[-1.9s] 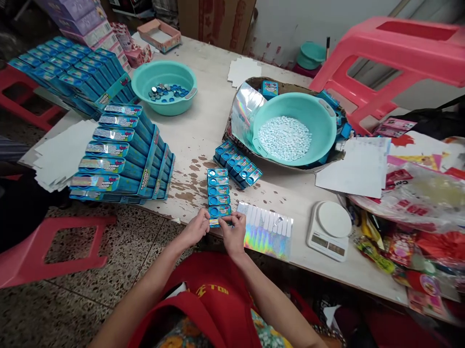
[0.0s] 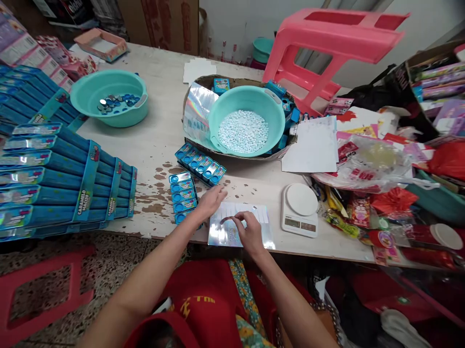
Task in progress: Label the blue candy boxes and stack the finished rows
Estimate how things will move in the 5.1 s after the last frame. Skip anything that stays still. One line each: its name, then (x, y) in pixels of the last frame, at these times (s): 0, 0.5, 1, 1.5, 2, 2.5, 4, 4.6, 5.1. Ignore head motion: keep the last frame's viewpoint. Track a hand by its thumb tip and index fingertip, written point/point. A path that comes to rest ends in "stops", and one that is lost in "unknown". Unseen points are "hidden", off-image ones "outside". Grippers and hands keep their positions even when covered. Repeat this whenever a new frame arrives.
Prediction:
holographic sticker strip: (228, 219) (184, 225) (186, 219) hidden hidden hidden (185, 217) stops
holographic sticker strip: hidden hidden hidden hidden hidden hidden (177, 210) (160, 213) (168, 219)
left hand: (224, 199)/(225, 192) (176, 227)/(180, 226) (175, 224)/(177, 221) (191, 208)/(194, 206) (215, 204)/(216, 199) (215, 204)/(217, 199) (167, 211)/(168, 210) (146, 215)/(149, 214) (158, 219)/(160, 219)
right hand: (235, 217)/(234, 219) (191, 220)/(193, 222) (190, 213)/(196, 208) (213, 216)/(219, 208) (216, 216)/(224, 200) (216, 214)/(217, 203) (184, 205)/(186, 207) (186, 203)/(185, 201) (173, 214)/(176, 218)

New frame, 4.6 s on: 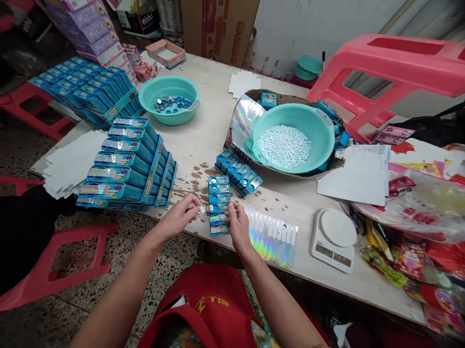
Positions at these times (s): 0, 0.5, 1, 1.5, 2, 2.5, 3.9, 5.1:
holographic sticker sheet: (270, 238) (270, 238) (270, 238) (270, 238) (265, 234) (266, 234) (344, 303) (304, 298)
holographic sticker strip: (208, 209) (210, 216) (217, 208) stops
left hand: (199, 208)/(199, 208) (204, 214)/(205, 214) (208, 207)/(208, 206) (216, 215)/(211, 207) (261, 250)/(268, 230) (258, 247)/(264, 228) (385, 346)/(389, 317) (284, 265)/(278, 261)
right hand: (232, 205)/(228, 203) (217, 212)/(218, 216) (223, 205)/(227, 205) (235, 208)/(237, 206) (287, 247)/(295, 248) (292, 250)/(302, 247) outside/(407, 336) (356, 287)/(343, 279)

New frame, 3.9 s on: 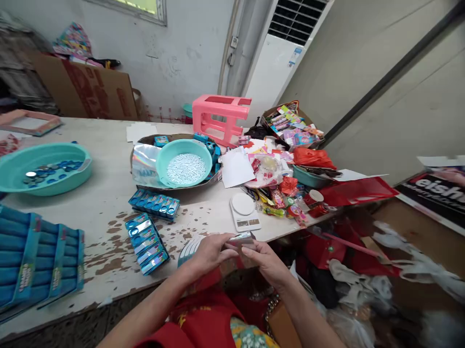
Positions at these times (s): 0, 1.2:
holographic sticker sheet: (218, 247) (227, 267)
left hand: (237, 254)/(239, 238) (197, 254)/(199, 254)
right hand: (244, 248)/(233, 240) (242, 235)/(240, 235)

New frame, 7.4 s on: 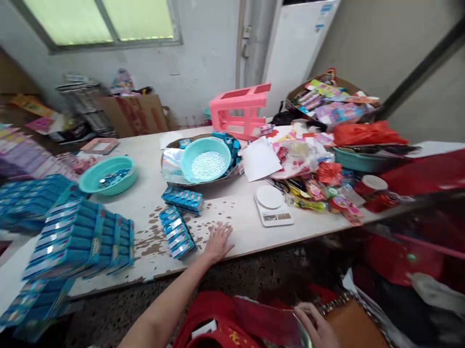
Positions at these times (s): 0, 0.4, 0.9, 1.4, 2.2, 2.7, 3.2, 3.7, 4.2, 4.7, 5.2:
row of blue candy boxes: (177, 232) (177, 232) (177, 232) (177, 232) (178, 231) (174, 216) stops
row of blue candy boxes: (182, 200) (182, 200) (185, 196) (213, 202) (233, 199) stops
holographic sticker sheet: (272, 324) (228, 265) (212, 247) (217, 254) (210, 274) (196, 263) (198, 245) (200, 256) (201, 257) (203, 253) (204, 254)
holographic sticker strip: (183, 249) (183, 249) (183, 249) (183, 249) (186, 250) (179, 233) stops
holographic sticker strip: (180, 242) (180, 242) (180, 242) (180, 242) (182, 241) (176, 225) stops
holographic sticker strip: (178, 234) (178, 234) (178, 234) (178, 234) (180, 233) (176, 218) stops
left hand: (233, 242)/(233, 227) (157, 199)/(153, 196) (173, 190)/(170, 197) (198, 194)/(195, 197) (166, 225)/(169, 227) (160, 208)/(157, 209) (203, 222)/(203, 217) (210, 226)/(212, 223) (197, 240)/(204, 232) (211, 220)/(213, 222) (210, 219)/(212, 223)
right hand: (291, 301)/(291, 307) (229, 242)/(231, 246) (199, 215)/(199, 215) (220, 220)/(223, 223) (195, 250)/(195, 251) (187, 232)/(189, 235) (211, 214)/(214, 219) (216, 220)/(219, 221) (215, 221)/(216, 223) (218, 221)/(217, 217) (219, 228)/(215, 223)

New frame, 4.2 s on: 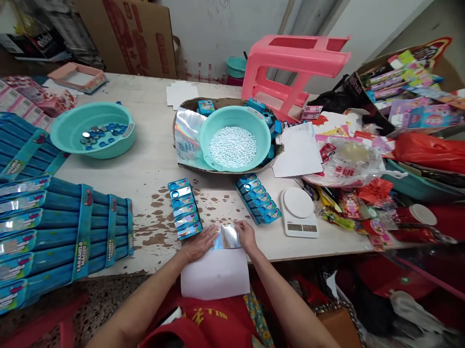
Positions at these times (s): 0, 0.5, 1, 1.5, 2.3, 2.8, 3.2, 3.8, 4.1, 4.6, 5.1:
holographic sticker strip: hidden hidden hidden (248, 232) (176, 201) (180, 203) (182, 200) stops
holographic sticker strip: hidden hidden hidden hidden hidden hidden hidden hidden (236, 229) (239, 223) (176, 199)
left hand: (212, 243)/(221, 234) (231, 222)/(232, 223) (230, 220)/(231, 225) (230, 221)/(232, 216) (165, 204)/(167, 204) (168, 205)/(168, 202) (193, 225)/(195, 219) (226, 226)/(226, 230) (224, 224)/(226, 228) (232, 221)/(234, 213) (169, 199)/(169, 201)
right hand: (235, 224)/(235, 224) (238, 224)/(237, 218) (239, 232)/(234, 225) (253, 229)/(255, 232) (181, 200)/(183, 203) (183, 199)/(189, 191) (221, 195)/(220, 193) (238, 234)/(233, 223) (240, 237)/(236, 235) (245, 225)/(248, 229) (179, 195)/(182, 197)

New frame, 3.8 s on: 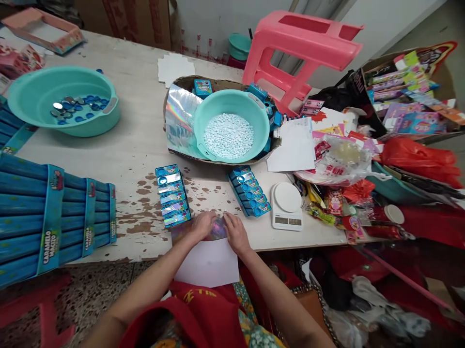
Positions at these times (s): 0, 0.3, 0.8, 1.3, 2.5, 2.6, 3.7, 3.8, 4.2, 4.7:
holographic sticker sheet: (206, 249) (206, 249) (205, 249) (202, 251) (202, 251) (202, 251) (209, 246) (207, 246) (207, 243) (193, 248)
holographic sticker strip: hidden (225, 220) (229, 216) (163, 188) (169, 179) stops
holographic sticker strip: hidden hidden hidden hidden hidden hidden hidden hidden (231, 223) (181, 194)
left hand: (215, 218)/(215, 222) (214, 216)/(215, 219) (222, 214)/(225, 205) (156, 187)/(156, 190) (152, 194)/(151, 192) (186, 212)/(188, 206) (216, 214)/(216, 218) (215, 214)/(215, 218) (215, 212)/(217, 211) (176, 196)/(180, 198)
right hand: (227, 226)/(223, 215) (228, 229)/(224, 226) (235, 219)/(238, 222) (168, 184)/(170, 186) (186, 176)/(189, 173) (214, 191)/(213, 188) (222, 225)/(218, 213) (222, 229)/(217, 217) (233, 222)/(234, 225) (187, 190)/(188, 193)

